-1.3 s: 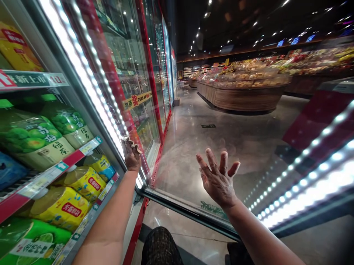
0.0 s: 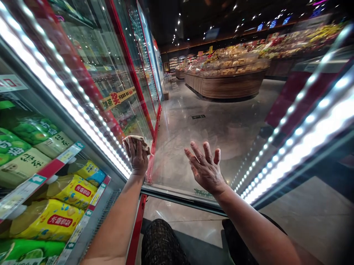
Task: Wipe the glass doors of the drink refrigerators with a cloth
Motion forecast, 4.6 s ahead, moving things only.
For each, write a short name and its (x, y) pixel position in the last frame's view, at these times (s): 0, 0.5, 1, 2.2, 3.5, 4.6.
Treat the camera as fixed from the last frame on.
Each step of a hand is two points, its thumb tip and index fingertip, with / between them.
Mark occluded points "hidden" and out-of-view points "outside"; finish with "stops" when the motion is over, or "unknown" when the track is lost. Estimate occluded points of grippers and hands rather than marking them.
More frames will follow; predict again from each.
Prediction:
beige cleaning cloth: (136, 144) (155, 149) (160, 150) (186, 153) (218, 155) (253, 150)
glass refrigerator door with LED strips: (194, 109) (194, 111) (196, 112) (198, 110) (201, 103) (220, 98)
left hand: (143, 148)/(141, 140) (161, 154)/(159, 145) (166, 155)/(163, 143) (189, 158)/(190, 146) (221, 163)/(231, 152) (259, 162)/(281, 150)
right hand: (195, 162)/(184, 150) (200, 161)/(199, 149) (205, 162)/(211, 149) (230, 163)/(250, 151) (244, 165)/(270, 155) (286, 165)/(353, 157)

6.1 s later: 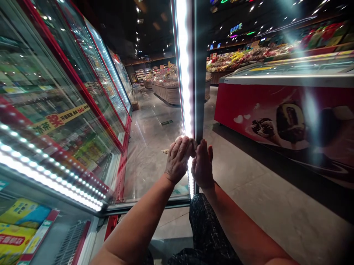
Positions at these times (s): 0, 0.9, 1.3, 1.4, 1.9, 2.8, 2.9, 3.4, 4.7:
beige cleaning cloth: (181, 146) (181, 135) (176, 137) (175, 133) (166, 140) (152, 149) (149, 146) (143, 151) (113, 153)
glass refrigerator door with LED strips: (133, 116) (129, 114) (127, 115) (126, 116) (127, 117) (121, 120) stops
left hand: (187, 154)/(192, 142) (187, 144)/(193, 131) (181, 147)/(187, 135) (180, 146)/(186, 133) (170, 150)/(174, 136) (155, 156)/(158, 145) (154, 157)/(156, 145) (148, 161)/(150, 150) (122, 160)/(120, 150)
right hand: (194, 157)/(199, 147) (193, 155)/(200, 146) (186, 152)/(193, 140) (186, 152)/(193, 140) (186, 151)/(192, 141) (185, 152)/(189, 141) stops

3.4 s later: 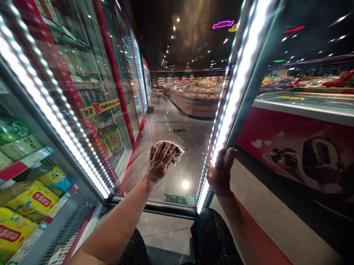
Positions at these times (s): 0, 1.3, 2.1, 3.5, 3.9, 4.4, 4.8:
beige cleaning cloth: (168, 151) (140, 146) (126, 147) (102, 151) (97, 151) (90, 148) (84, 145)
glass refrigerator door with LED strips: (158, 119) (156, 119) (155, 120) (155, 120) (152, 120) (148, 119) (148, 120)
left hand: (170, 161)/(175, 151) (145, 155)/(148, 145) (135, 151)/(126, 140) (112, 149)/(97, 142) (107, 149)/(93, 143) unknown
right hand: (210, 161)/(222, 152) (209, 162)/(221, 152) (209, 162)/(221, 152) (207, 162)/(221, 151) (189, 160)/(191, 147) (162, 163)/(155, 151) (161, 163)/(154, 152)

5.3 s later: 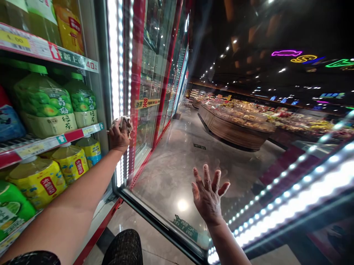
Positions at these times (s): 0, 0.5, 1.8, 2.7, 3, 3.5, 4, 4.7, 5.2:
beige cleaning cloth: (123, 127) (123, 127) (133, 128) (144, 135) (141, 138) (153, 141) (160, 147) (162, 138) (168, 141)
left hand: (128, 131)/(124, 121) (126, 133)/(122, 123) (138, 135)/(136, 122) (153, 142)/(148, 129) (150, 144)/(149, 134) (157, 149)/(158, 136) (160, 155)/(166, 145) (166, 150)/(170, 137) (172, 154)/(176, 140)
right hand: (194, 182)/(196, 170) (194, 182)/(196, 170) (196, 184)/(196, 171) (197, 185)/(195, 171) (197, 186)/(194, 172) (197, 185)/(193, 173) (197, 187)/(193, 174) (198, 188)/(193, 175) (198, 191)/(194, 176)

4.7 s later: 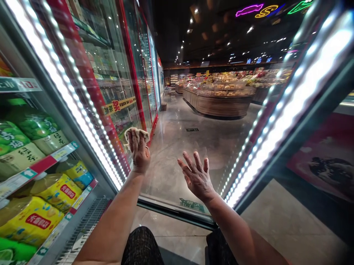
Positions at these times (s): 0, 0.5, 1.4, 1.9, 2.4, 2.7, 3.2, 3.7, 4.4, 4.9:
beige cleaning cloth: (136, 137) (142, 138) (164, 139) (174, 135) (165, 131) (183, 144) (192, 146) (198, 148) (193, 135) (212, 139)
glass refrigerator door with LED strips: (177, 116) (178, 116) (179, 115) (177, 114) (178, 113) (179, 112) (182, 111) (186, 111) (172, 108) (169, 110)
left hand: (145, 147)/(142, 133) (152, 148)/(149, 135) (169, 150)/(171, 138) (179, 148)/(182, 134) (175, 145)/(175, 130) (187, 154)/(195, 142) (193, 158)/(203, 145) (201, 159)/(210, 149) (199, 148)/(209, 135) (217, 152)/(227, 140)
right hand: (187, 171)/(178, 160) (187, 173)/(179, 162) (188, 175)/(180, 164) (188, 176)/(180, 165) (191, 178)/(183, 168) (194, 178)/(185, 170) (200, 179)/(191, 174) (213, 175)/(207, 169) (228, 165)/(234, 151) (252, 160)/(251, 139)

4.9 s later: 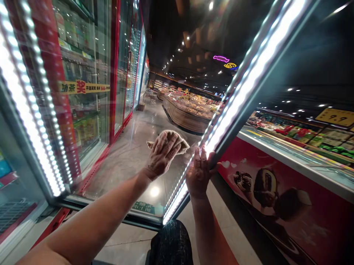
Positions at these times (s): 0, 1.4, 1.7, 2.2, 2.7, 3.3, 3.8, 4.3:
beige cleaning cloth: (171, 143) (196, 135) (196, 126) (183, 129) (170, 125) (150, 116) (138, 121) (127, 120)
glass refrigerator door with LED strips: (141, 109) (148, 109) (147, 109) (145, 108) (145, 111) (144, 111) (142, 111) (140, 112)
left hand: (173, 155)/(182, 146) (197, 146)/(212, 139) (196, 141)/(209, 130) (182, 142)/(194, 130) (170, 137)/(181, 124) (154, 132)/(165, 116) (143, 133)/(147, 119) (131, 130)/(136, 117)

